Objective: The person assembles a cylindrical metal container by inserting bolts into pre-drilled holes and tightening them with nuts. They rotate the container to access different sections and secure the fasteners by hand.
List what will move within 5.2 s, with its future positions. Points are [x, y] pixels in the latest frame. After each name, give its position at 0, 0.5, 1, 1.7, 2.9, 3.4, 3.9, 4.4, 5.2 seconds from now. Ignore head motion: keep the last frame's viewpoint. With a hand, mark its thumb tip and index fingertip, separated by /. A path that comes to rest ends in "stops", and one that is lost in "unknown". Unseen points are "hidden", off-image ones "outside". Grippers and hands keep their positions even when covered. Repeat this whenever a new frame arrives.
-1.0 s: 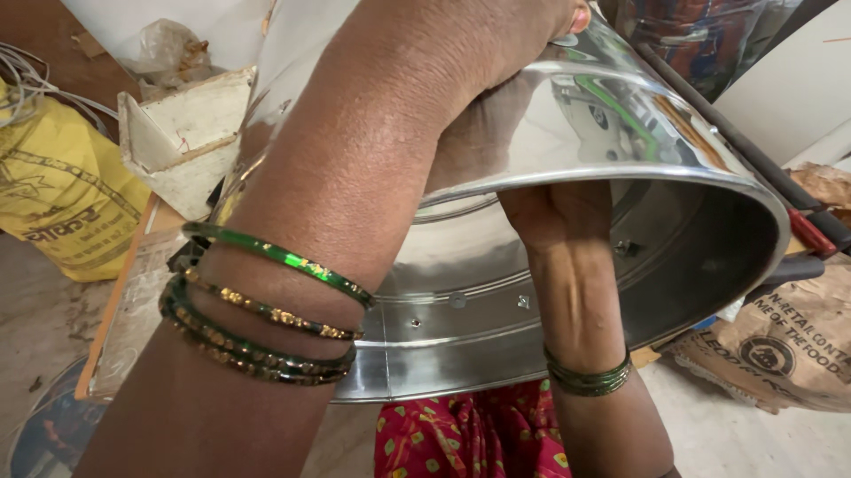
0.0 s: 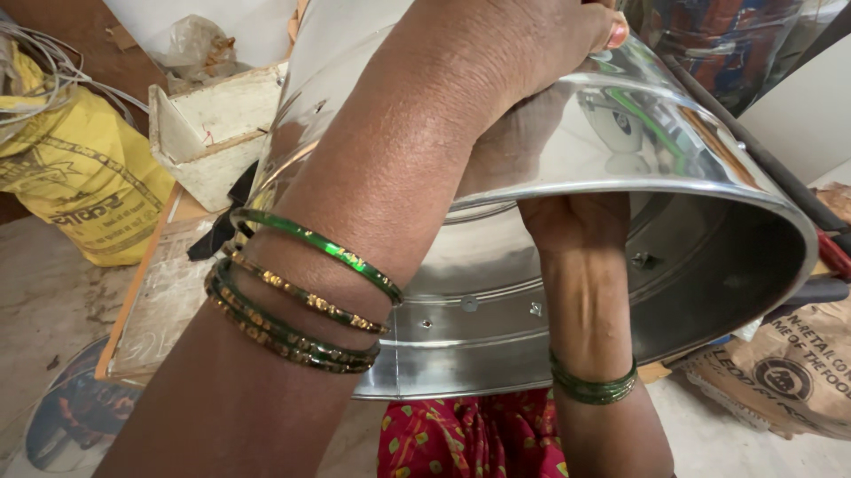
right hand: [603, 125]/[576, 94] [582, 111]/[557, 89] [598, 91]/[557, 63] [608, 124]/[557, 89] [565, 102]/[525, 78] [556, 95]/[515, 68] [555, 99]/[515, 74] [544, 103]/[503, 79] [575, 95]/[533, 62]

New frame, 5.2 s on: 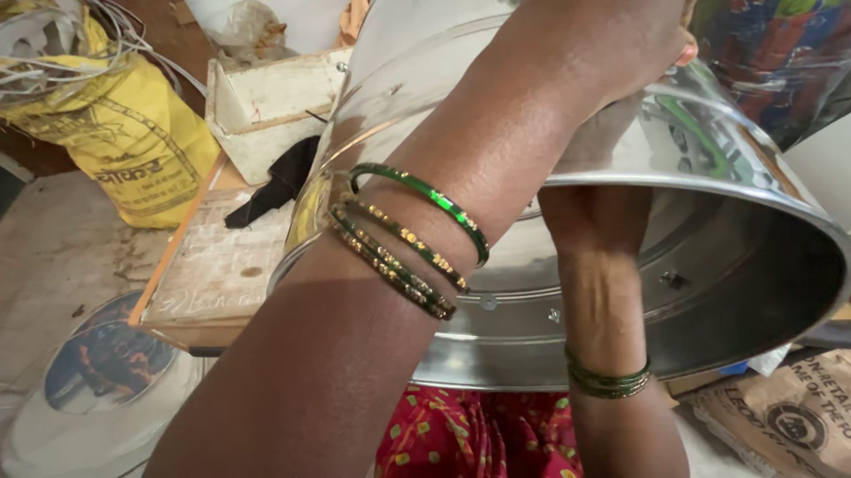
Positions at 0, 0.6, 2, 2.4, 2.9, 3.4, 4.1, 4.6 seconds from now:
left hand: [689, 42]/[670, 21] [691, 39]/[673, 32] [693, 41]/[672, 39] [695, 41]/[671, 39] [698, 41]/[669, 37] [695, 42]/[662, 32] [688, 38]/[656, 22] unknown
right hand: [641, 103]/[601, 66] [594, 110]/[564, 89] [670, 83]/[618, 48] [657, 87]/[605, 53] [678, 84]/[626, 44] [672, 94]/[621, 55] [670, 99]/[622, 55] [669, 106]/[628, 86]

